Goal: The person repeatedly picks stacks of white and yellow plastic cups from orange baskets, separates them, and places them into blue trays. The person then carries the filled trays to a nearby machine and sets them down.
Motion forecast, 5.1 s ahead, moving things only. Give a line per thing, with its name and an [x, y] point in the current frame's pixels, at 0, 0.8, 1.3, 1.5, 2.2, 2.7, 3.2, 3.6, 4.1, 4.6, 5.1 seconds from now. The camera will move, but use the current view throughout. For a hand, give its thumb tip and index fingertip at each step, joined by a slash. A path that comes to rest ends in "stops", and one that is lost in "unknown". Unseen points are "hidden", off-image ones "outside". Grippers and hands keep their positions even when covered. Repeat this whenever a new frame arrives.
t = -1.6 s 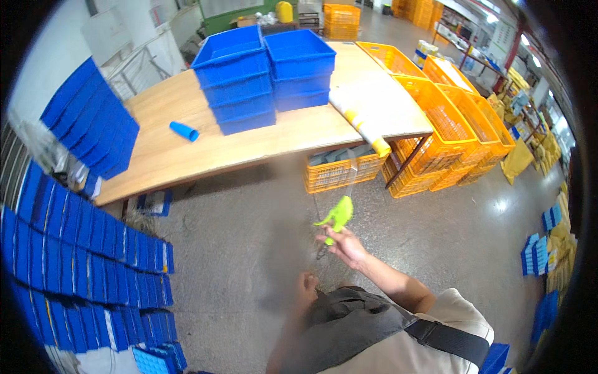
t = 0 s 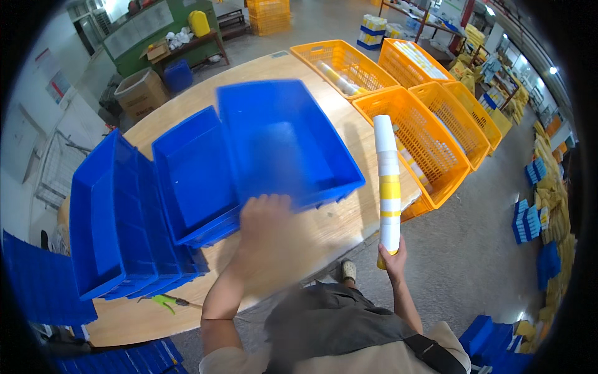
blue plastic tray: [285, 140] [357, 188] stops
stack of white and yellow cups: [389, 190] [375, 184] [411, 171] [413, 146] [421, 150] [429, 140] [422, 159] [419, 168] [422, 175] [431, 149] [424, 163]
translucent plastic cup: hidden hidden hidden hidden hidden [361, 159] [370, 165] [370, 165] [368, 159] [365, 146] [365, 146]
left hand: [285, 212]/[277, 207] [329, 139]/[340, 143] [348, 174]/[363, 176] [350, 172]/[365, 172] [354, 187]/[366, 183] [371, 179]/[381, 176] [360, 191]/[371, 195] [363, 206]/[373, 208] [376, 210]/[382, 213] [383, 191]/[392, 191] [372, 211]/[385, 210]
right hand: [380, 246]/[390, 234] [432, 197]/[406, 189] [352, 145]/[337, 157] [356, 149]/[344, 164] [349, 162]/[342, 182] [367, 151]/[354, 168] [358, 175]/[350, 193] [351, 185]/[347, 203] [371, 167]/[368, 162] [389, 173]/[383, 169] [373, 178]/[362, 197]

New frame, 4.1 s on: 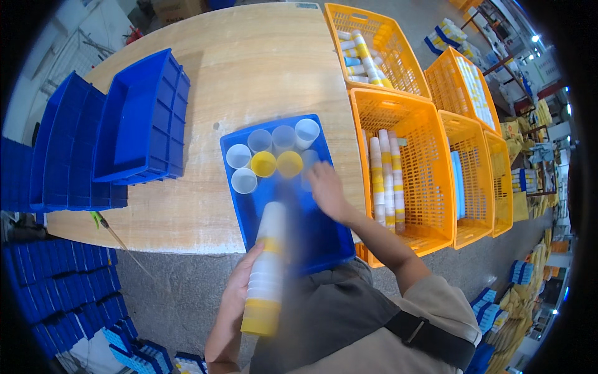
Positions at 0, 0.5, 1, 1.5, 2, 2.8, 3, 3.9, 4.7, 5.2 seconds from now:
stack of white and yellow cups: [267, 268] [280, 255] [269, 257] [253, 262] [280, 272] [264, 264] [264, 276] [285, 266] [307, 230] [306, 230]
stack of white cups with yellow band: [377, 182] [377, 182] [377, 182] [377, 182] [377, 182] [377, 182] [377, 182] [377, 182] [377, 182] [361, 174]
translucent plastic cup: [310, 168] [313, 152] stops
left hand: [260, 239]/[278, 242] [273, 226]/[297, 229] [249, 239]/[278, 243] [236, 253]/[261, 259] [271, 258]/[283, 261] [263, 270]/[268, 270] [256, 278]/[268, 273] [278, 260]/[289, 261] [278, 231]/[298, 233] [278, 260]/[269, 254]
right hand: [312, 179]/[309, 172] [315, 202]/[316, 192] [284, 200]/[263, 213] [255, 220]/[246, 232] [307, 208]/[290, 216] [267, 221]/[261, 225] [276, 230]/[261, 240] [323, 224]/[307, 226] [375, 208]/[371, 206] [349, 211]/[354, 201]

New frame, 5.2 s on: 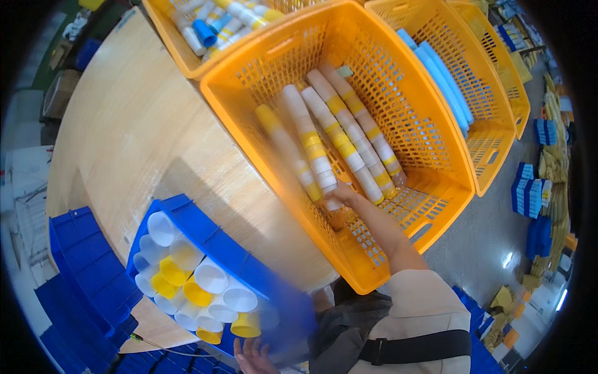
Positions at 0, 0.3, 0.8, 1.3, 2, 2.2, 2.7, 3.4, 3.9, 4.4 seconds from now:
stack of white cups with yellow band: [313, 148] [333, 123] [234, 366] outside outside outside outside outside outside outside
left hand: [240, 355]/[239, 338] [244, 368]/[237, 349] outside outside outside outside outside outside outside outside
right hand: [325, 198]/[326, 179] [353, 209]/[353, 180] [344, 369]/[317, 354] outside [241, 373]/[240, 368] [225, 373]/[223, 362] outside [276, 371]/outside [255, 371]/[234, 365] [266, 336]/[262, 335]

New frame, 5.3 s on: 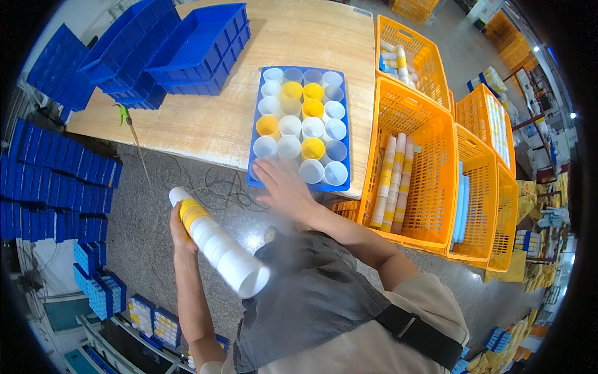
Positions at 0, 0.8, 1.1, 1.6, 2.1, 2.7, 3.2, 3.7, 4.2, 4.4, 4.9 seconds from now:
blue plastic tray: [301, 128] [300, 130] [269, 192] [210, 252] [173, 255] [143, 216] [128, 219] stops
stack of white cups with yellow band: [217, 243] [375, 146] [356, 139] [273, 226] stops
left hand: [180, 201]/[196, 203] [278, 182]/[288, 184] [229, 233]/[228, 231] [178, 303]/[180, 301] [106, 313]/[107, 314] [47, 283]/[48, 275] [54, 277]/[57, 276] [100, 319]/[104, 321] [109, 245]/[112, 244] [129, 198]/[128, 193] [173, 76]/[172, 64]
right hand: [259, 201]/[258, 172] [373, 180]/[387, 155] [362, 166]/[370, 141] [203, 195]/[212, 187] [155, 223]/[160, 221] [136, 210]/[143, 210] [127, 219]/[130, 224] [146, 255]/[151, 252] [218, 225]/[221, 226] [248, 232]/[250, 236] [266, 264]/[266, 265]

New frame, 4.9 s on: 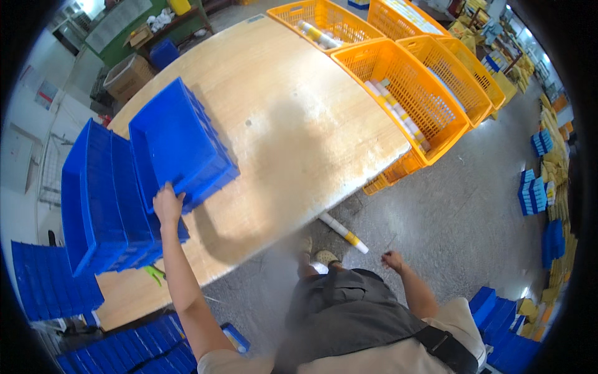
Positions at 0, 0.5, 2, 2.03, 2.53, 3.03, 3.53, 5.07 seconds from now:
blue plastic tray: [178, 142] [255, 88] hidden hidden hidden [330, 138] stops
blue plastic tray: [201, 168] [201, 168] hidden hidden hidden [255, 190] [253, 185] [253, 185]
stack of white cups with yellow band: [345, 234] [345, 234] [345, 234] [345, 234] [336, 232] [371, 235] [333, 209] [327, 168]
left hand: [182, 194]/[171, 184] [266, 136]/[259, 134] [302, 189]/[278, 181] [303, 188]/[279, 180] [275, 195]/[246, 193] [336, 215]/[319, 208] [321, 159]/[337, 161] [302, 137]/[323, 135]
right hand: [382, 256]/[382, 258] [354, 259]/[355, 259] [365, 252]/[370, 246] [363, 249]/[367, 241] [350, 248]/[354, 241] [406, 227]/[417, 209] [352, 137]/[340, 133] [308, 118]/[300, 136]

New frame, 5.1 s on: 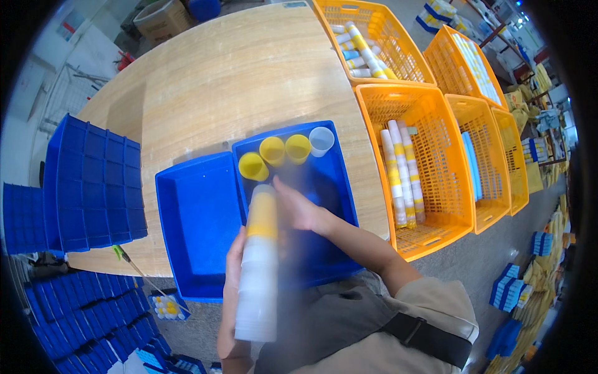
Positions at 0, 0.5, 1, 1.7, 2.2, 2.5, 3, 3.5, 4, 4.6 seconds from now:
stack of white cups with yellow band: [260, 263] [274, 259] [265, 260] [286, 255] [272, 256] [258, 258] [263, 261] [268, 277] [278, 271] [315, 235]
left hand: [243, 227]/[273, 225] [258, 235]/[288, 237] [243, 244]/[276, 244] [268, 248]/[296, 250] [252, 254]/[283, 255] [241, 260]/[269, 259] [251, 278]/[265, 272] [252, 297]/[248, 306] [260, 287]/[254, 294] [254, 237]/[245, 241]
right hand: [277, 181]/[261, 199] [303, 187]/[283, 196] [279, 199]/[263, 211] [311, 212]/[293, 217] [290, 214]/[271, 229] [265, 234]/[256, 245] [270, 237]/[260, 242] [274, 250]/[263, 250] [285, 244]/[267, 246] [331, 210]/[310, 211]

